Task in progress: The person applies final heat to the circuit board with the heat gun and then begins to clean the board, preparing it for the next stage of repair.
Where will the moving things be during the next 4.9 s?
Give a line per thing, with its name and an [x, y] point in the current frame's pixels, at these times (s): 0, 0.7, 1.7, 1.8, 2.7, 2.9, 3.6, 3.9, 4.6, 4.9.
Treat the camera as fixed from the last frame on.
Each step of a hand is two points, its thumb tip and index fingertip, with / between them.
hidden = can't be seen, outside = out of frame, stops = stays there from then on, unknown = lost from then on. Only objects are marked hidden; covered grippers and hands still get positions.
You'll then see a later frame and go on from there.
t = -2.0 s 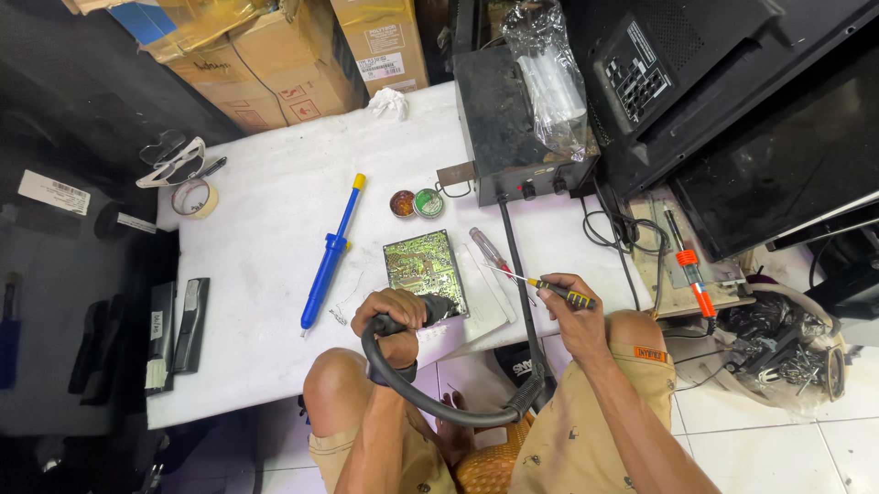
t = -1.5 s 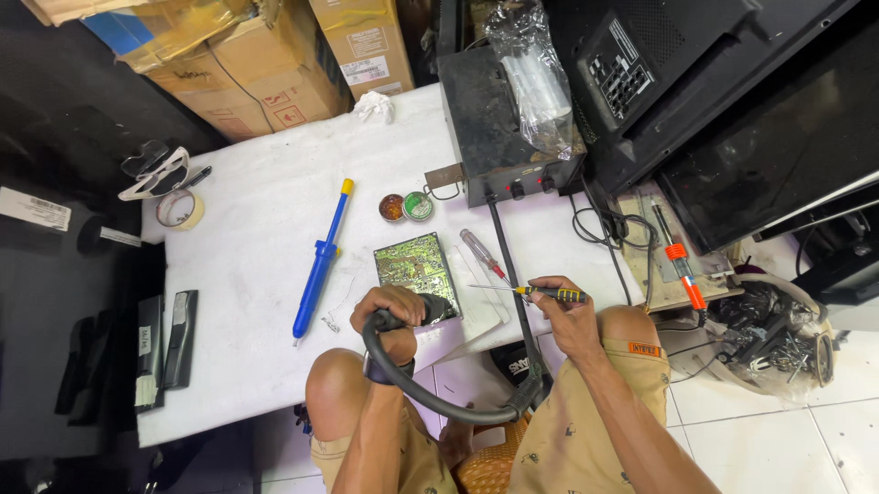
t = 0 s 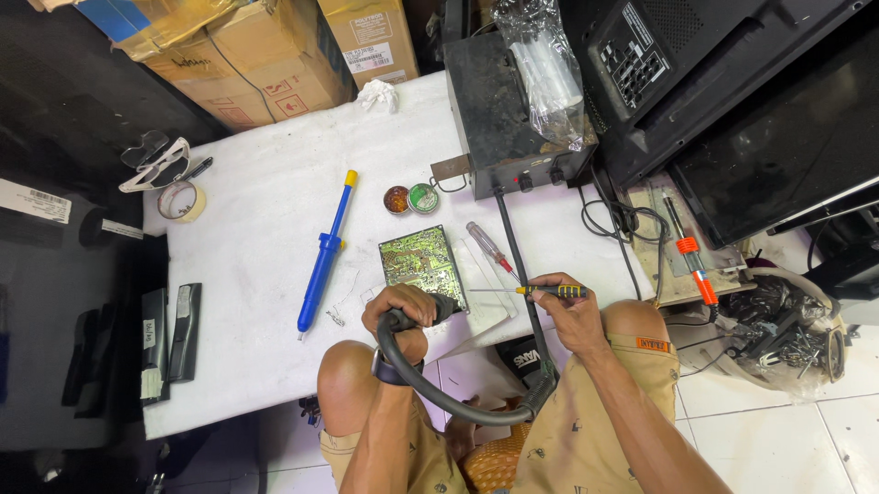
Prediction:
yellow and black screwdriver: [536, 290] [534, 291] [532, 293] [531, 294] [517, 302] [515, 304] [515, 304] [516, 306] [530, 294] [529, 294]
left hand: [391, 352]/[420, 320] [394, 363]/[422, 327] [392, 361]/[420, 325] [390, 356]/[419, 321] [386, 364]/[414, 326] [390, 366]/[417, 328] [386, 364]/[412, 327] [382, 367]/[410, 330] [375, 364]/[408, 326] [386, 365]/[412, 327]
right hand: [532, 292]/[530, 281] [529, 292]/[528, 281] [528, 294]/[525, 284] [527, 296]/[524, 283] [514, 307]/[511, 293] [511, 310]/[507, 297] [511, 311]/[507, 299] [510, 313]/[507, 301] [528, 296]/[525, 284] [528, 300]/[525, 287]

